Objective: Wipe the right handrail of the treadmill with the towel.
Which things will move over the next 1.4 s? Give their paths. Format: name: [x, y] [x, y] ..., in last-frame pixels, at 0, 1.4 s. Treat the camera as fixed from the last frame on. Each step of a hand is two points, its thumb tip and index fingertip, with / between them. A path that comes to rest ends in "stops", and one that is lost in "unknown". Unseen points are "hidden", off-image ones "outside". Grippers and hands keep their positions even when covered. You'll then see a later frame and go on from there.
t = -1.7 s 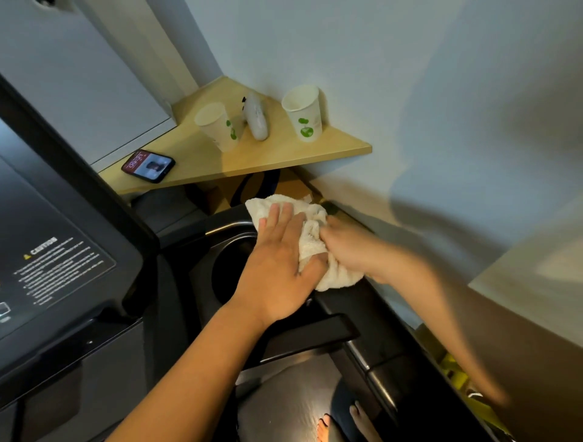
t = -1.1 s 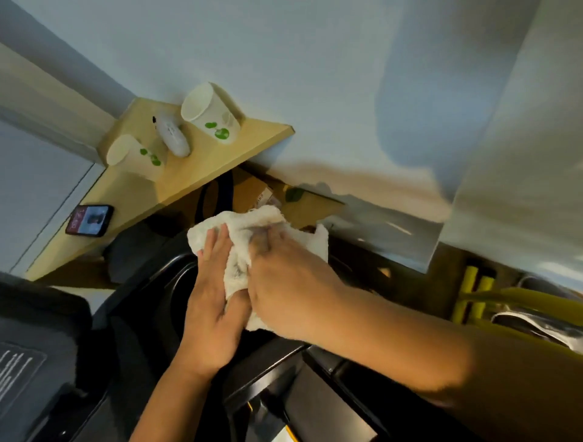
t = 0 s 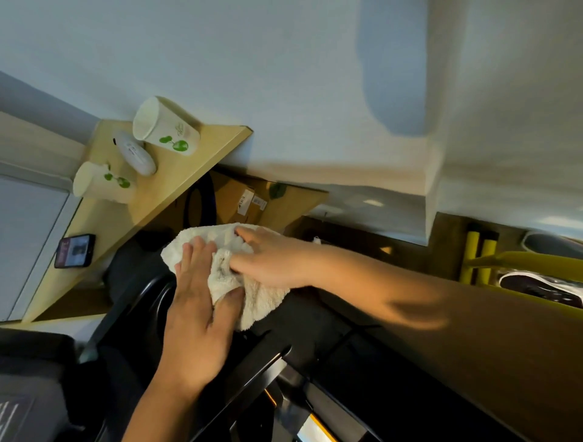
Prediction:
white towel: [226, 272] [247, 265]
left hand: [233, 286]/[211, 236] [247, 273]/[241, 221]
right hand: [227, 261]/[231, 227] [246, 249]/[241, 234]

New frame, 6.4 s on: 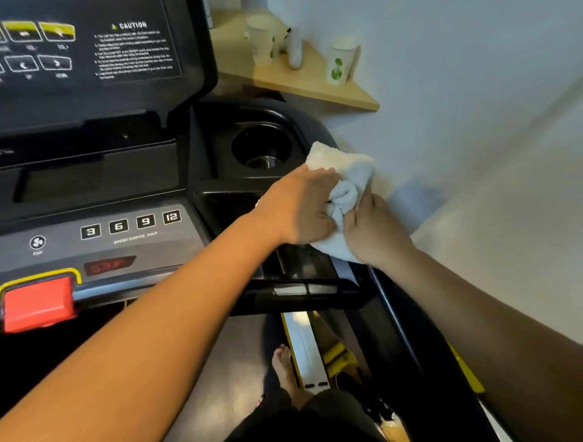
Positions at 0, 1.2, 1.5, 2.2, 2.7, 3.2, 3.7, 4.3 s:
white towel: [342, 199] [340, 242] [330, 240] [356, 264] [359, 263] [367, 271] [372, 264] [374, 265]
left hand: [327, 215]/[331, 198] [350, 278]/[351, 225] [353, 281]/[347, 234] [392, 315]/[363, 226] [385, 275]/[376, 225] [400, 283]/[382, 248] [411, 272]/[397, 229] [417, 266]/[400, 239]
right hand: [346, 198]/[366, 180] [355, 261]/[369, 203] [353, 255]/[361, 200] [382, 254]/[378, 218] [392, 246]/[381, 225] [391, 243]/[382, 223] [397, 240]/[379, 247] [400, 241]/[378, 241]

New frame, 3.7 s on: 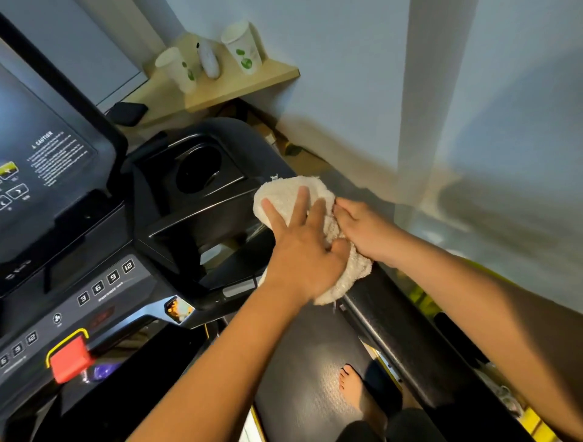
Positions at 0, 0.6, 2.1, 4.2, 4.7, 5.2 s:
white towel: [312, 237] [311, 238] [330, 235] [347, 245] [357, 271] [390, 304]
left hand: [341, 233]/[322, 195] [341, 225]/[330, 203] [354, 225]/[348, 195] [348, 205]/[350, 210] [376, 253]/[361, 220] [395, 272]/[370, 229]
right hand: [330, 204]/[321, 216] [334, 203]/[320, 210] [346, 213]/[350, 205] unknown

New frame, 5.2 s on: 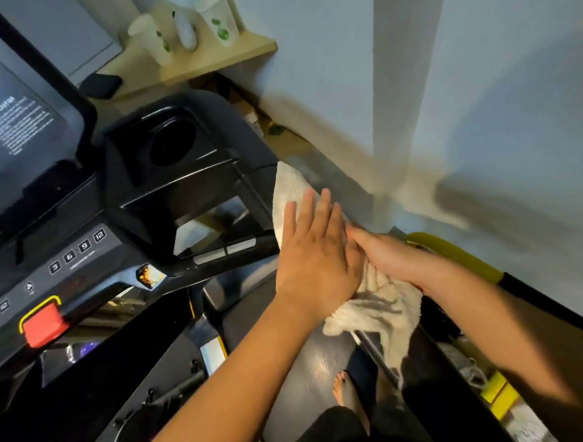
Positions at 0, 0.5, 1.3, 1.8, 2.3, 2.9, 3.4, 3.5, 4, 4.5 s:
white towel: [351, 269] [350, 284] [349, 294] [362, 296] [376, 317] [374, 318] [385, 327] [388, 333] [402, 335] [411, 335]
left hand: [353, 237]/[335, 199] [337, 251]/[326, 212] [342, 255]/[331, 209] [357, 273]/[333, 228] [380, 290]/[347, 246] [375, 277]/[337, 232] [386, 272]/[339, 229] [385, 273]/[340, 228] [392, 288]/[367, 247] [404, 299]/[377, 257]
right hand: [341, 218]/[328, 215] [342, 228]/[338, 245] [355, 253]/[350, 229] [354, 244]/[339, 238] [361, 252]/[348, 228] [376, 261]/[356, 243] [369, 258]/[347, 240] [368, 257]/[346, 238] [394, 274]/[381, 265] [398, 284]/[382, 292]

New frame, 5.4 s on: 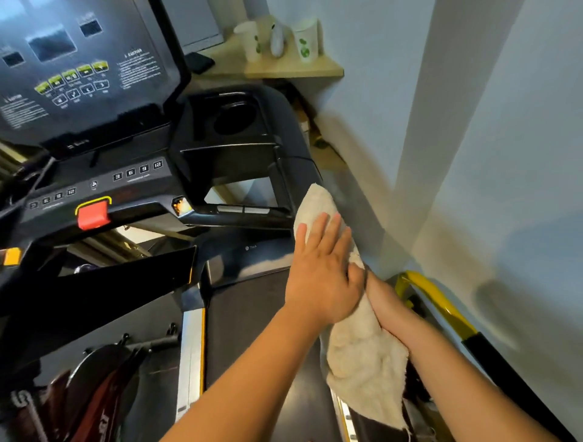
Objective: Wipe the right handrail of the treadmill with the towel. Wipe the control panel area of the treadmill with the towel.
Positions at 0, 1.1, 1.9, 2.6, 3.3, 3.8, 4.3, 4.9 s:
white towel: [353, 305] [351, 311] [340, 322] [342, 322] [353, 366] [347, 331] [341, 341] [332, 350]
left hand: [356, 259]/[348, 220] [327, 280]/[303, 248] [310, 294]/[301, 264] [316, 297]/[298, 271] [356, 326]/[333, 284] [351, 318]/[314, 282] [329, 338]/[315, 291] [305, 334]/[286, 324]
right hand: [356, 261]/[344, 264] [335, 245]/[339, 223] [306, 277]/[305, 235] [310, 265]/[311, 233] [349, 311]/[349, 306] [363, 283]/[359, 294] [359, 352]/[361, 323] [360, 361]/[369, 350]

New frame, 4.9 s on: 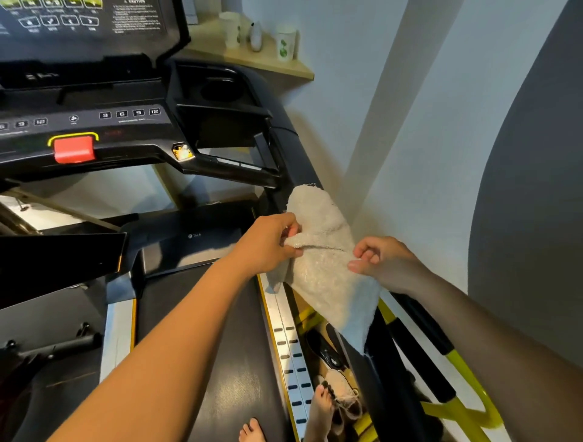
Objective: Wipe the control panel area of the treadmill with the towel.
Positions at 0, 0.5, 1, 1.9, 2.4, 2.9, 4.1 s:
white towel: [326, 260] [337, 225] [350, 160] [320, 235] [319, 252] [300, 241] [287, 233]
left hand: [303, 253]/[293, 241] [307, 202]/[300, 201] [345, 124]/[350, 145] [290, 235]/[287, 227] [295, 271]/[288, 251] [383, 321]/[322, 285] [377, 321]/[320, 288]
right hand: [347, 265]/[352, 258] [392, 201]/[389, 198] [376, 140]/[379, 121] [307, 250]/[322, 210] [317, 276]/[311, 267] [296, 273]/[301, 265] [292, 252]/[294, 246]

